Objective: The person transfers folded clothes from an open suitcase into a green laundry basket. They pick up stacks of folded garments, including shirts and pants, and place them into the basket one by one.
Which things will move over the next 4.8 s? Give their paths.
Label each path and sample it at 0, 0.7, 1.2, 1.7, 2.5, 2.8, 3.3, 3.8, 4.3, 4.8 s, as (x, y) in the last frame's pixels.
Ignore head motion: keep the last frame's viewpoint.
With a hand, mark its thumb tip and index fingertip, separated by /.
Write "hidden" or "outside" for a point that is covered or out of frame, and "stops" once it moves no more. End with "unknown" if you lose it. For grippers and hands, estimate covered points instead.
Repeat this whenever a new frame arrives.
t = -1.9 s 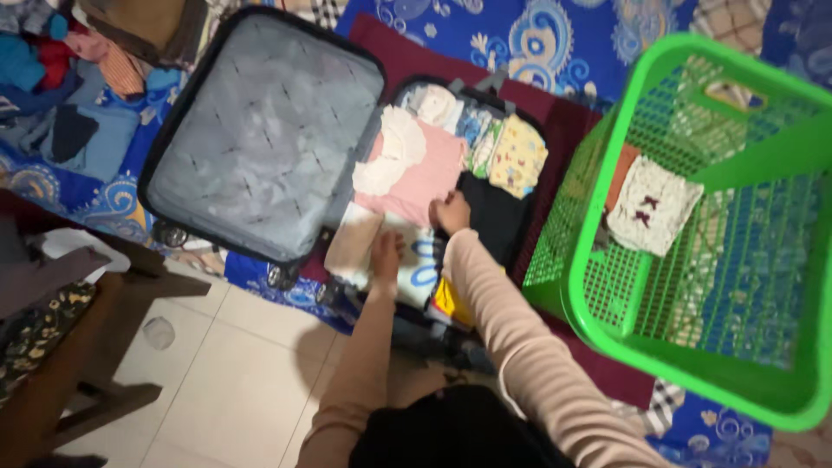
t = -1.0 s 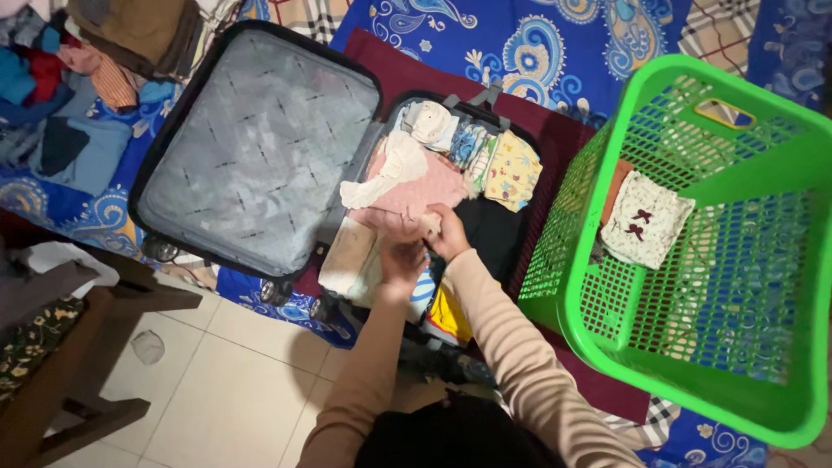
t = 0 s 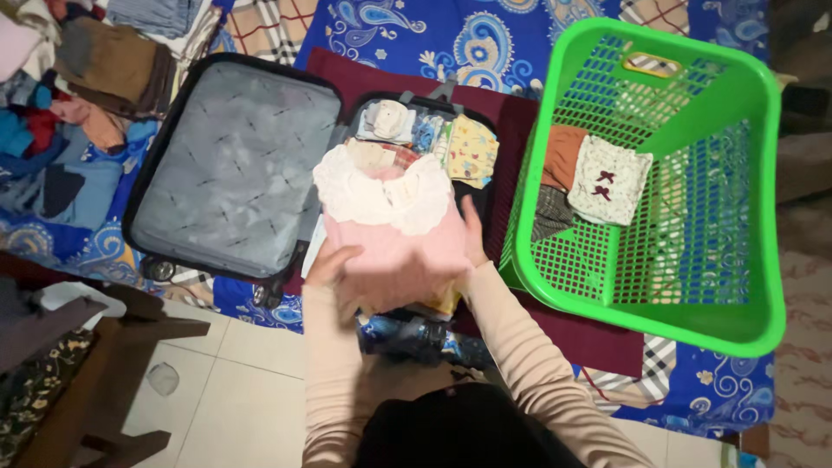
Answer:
pink top with white collar: (393, 231) (523, 202) (582, 174) (536, 211) (521, 237) (527, 222) (569, 185) (596, 167) stops
left hand: (360, 250)/(353, 216) (530, 197)/(527, 148) (603, 150)/(594, 142) (566, 175)/(550, 166) (581, 207)/(576, 161) (563, 216)/(566, 183) (604, 164)/(582, 157) (402, 178)/(402, 169) (332, 282)/(336, 280) (346, 292)/(351, 291)
right hand: (465, 200)/(424, 193) (650, 228)/(666, 185) (687, 178)/(695, 174) (635, 188)/(650, 179) (590, 197)/(622, 173) (576, 217)/(588, 202) (578, 159)/(598, 139) (471, 188)/(466, 174) (386, 242)/(385, 242) (393, 265)/(413, 236)

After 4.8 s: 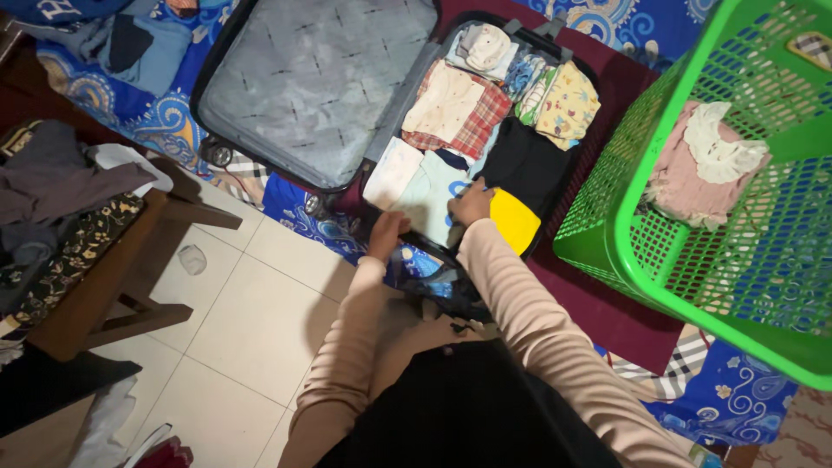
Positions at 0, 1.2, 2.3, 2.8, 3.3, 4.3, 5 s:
mint shirt with blue print: (434, 198) (427, 190) (765, 211) (635, 253) (618, 263) (630, 260) (653, 260)
left hand: (400, 213)/(405, 213) (416, 218)/(434, 230) (746, 178)/(759, 141) (620, 236)/(607, 211) (609, 246)/(600, 226) (604, 275)/(614, 245) (629, 155)/(643, 129)
right hand: (452, 201)/(481, 180) (459, 175)/(457, 172) (796, 227)/(788, 218) (662, 269)/(691, 255) (649, 273)/(664, 255) (594, 267)/(632, 250) (747, 180)/(760, 158)

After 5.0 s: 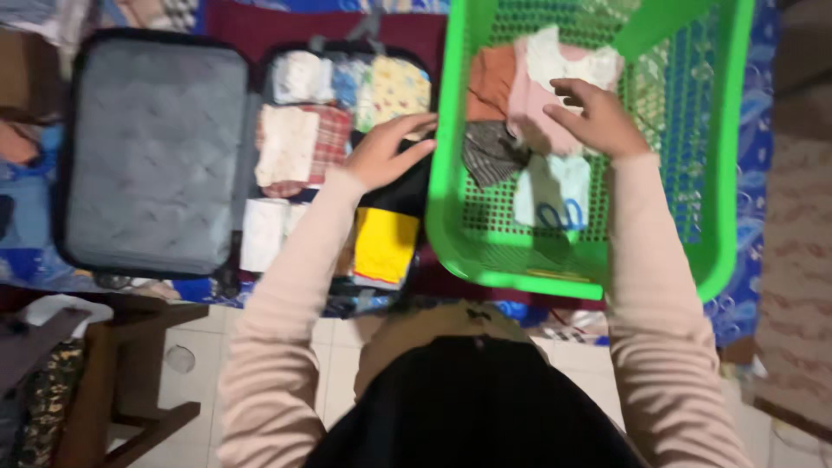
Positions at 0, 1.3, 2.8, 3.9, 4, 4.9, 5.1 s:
folded yellow garment: hidden (399, 248) (536, 54) (482, 79) (482, 74) (504, 80) (504, 80)
left hand: (429, 147)/(431, 117) (350, 273)/(352, 269) (515, 69)/(503, 51) (474, 96)/(453, 93) (477, 88)/(456, 82) (458, 63)/(479, 39) (361, 144)/(375, 125)
right hand: (548, 110)/(554, 82) (406, 241)/(405, 222) (549, 67)/(550, 51) (475, 102)/(500, 71) (473, 103)/(498, 73) (507, 83)/(499, 73) (450, 166)/(438, 152)

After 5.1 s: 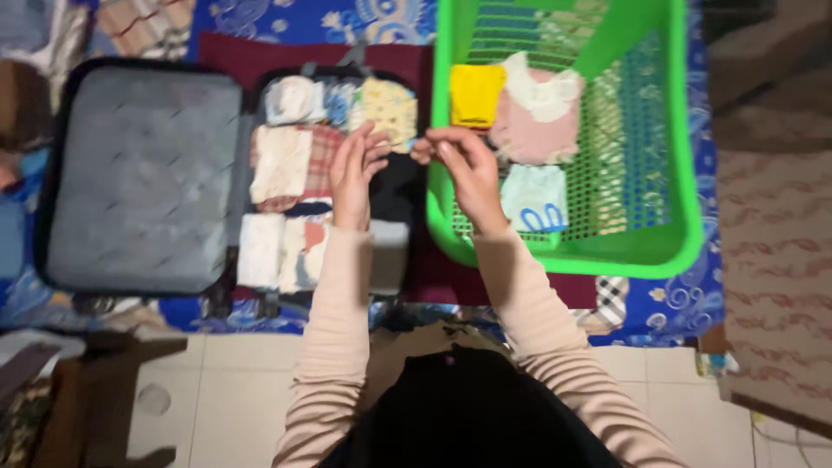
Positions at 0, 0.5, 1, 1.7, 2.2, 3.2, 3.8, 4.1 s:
folded gray garment: (387, 255) (379, 259) (387, 251) (377, 248) (372, 210) (474, 82) (451, 100) (461, 109)
left hand: (358, 138)/(369, 123) (362, 250)/(361, 245) (389, 263)/(373, 248) (360, 257)/(365, 237) (354, 226)/(345, 189) (453, 100)/(449, 89) (437, 134)/(442, 145) (437, 124)/(443, 129)
right hand: (443, 147)/(430, 136) (380, 244)/(377, 222) (396, 261)/(395, 223) (387, 254)/(385, 235) (397, 219)/(390, 187) (485, 99)/(485, 79) (443, 125)/(443, 89) (439, 130)/(445, 93)

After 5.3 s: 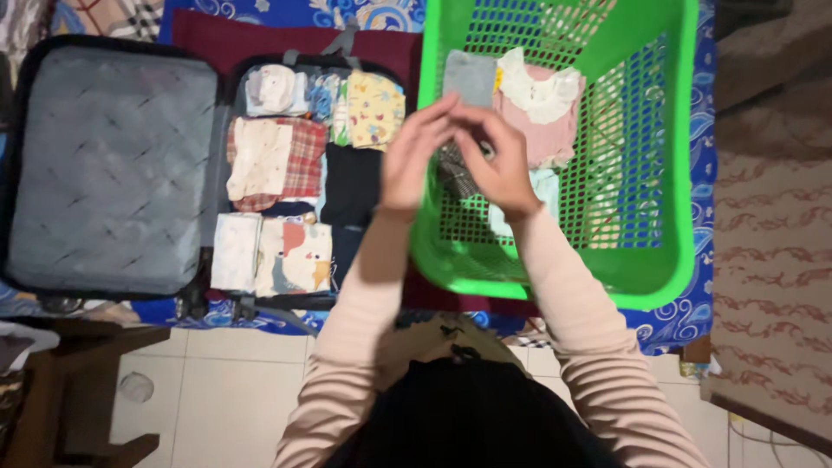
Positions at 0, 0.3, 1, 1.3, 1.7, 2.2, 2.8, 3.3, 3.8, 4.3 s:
folded black garment: (354, 185) (354, 185) (354, 185) (364, 184) (367, 188) (352, 193) (276, 209) (414, 228) (582, 160) (519, 213)
left hand: (425, 129)/(444, 104) (267, 219)/(284, 204) (348, 231)/(343, 215) (361, 216)/(353, 190) (354, 213)/(351, 190) (340, 209)/(323, 203) (244, 218)/(279, 198) (361, 218)/(370, 189) (540, 148)/(533, 130) (490, 221)/(481, 220)
right hand: (462, 139)/(458, 117) (375, 248)/(361, 234) (372, 228)/(379, 212) (381, 208)/(406, 192) (382, 197)/(398, 192) (365, 193)/(365, 181) (305, 258)/(299, 222) (510, 188)/(466, 176) (611, 166)/(619, 141) (550, 211)/(568, 184)

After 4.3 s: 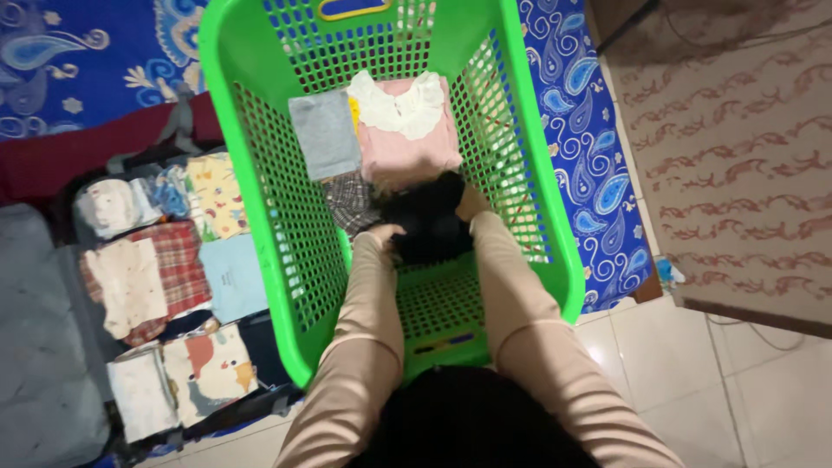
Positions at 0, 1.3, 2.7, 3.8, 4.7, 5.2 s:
folded black garment: (424, 221) (408, 244) stops
red plaid and cream garment: (143, 281) (143, 281) (168, 279) (165, 300) (163, 389) (360, 186)
left hand: (403, 233)/(397, 233) (408, 167)/(387, 165) (200, 324)/(212, 325) (161, 334)/(191, 303) (146, 400)/(154, 364) (325, 191)/(323, 156)
right hand: (458, 201)/(465, 167) (396, 207)/(392, 175) (202, 268)/(223, 257) (192, 275)/(186, 273) (239, 383)/(221, 333) (413, 194)/(416, 137)

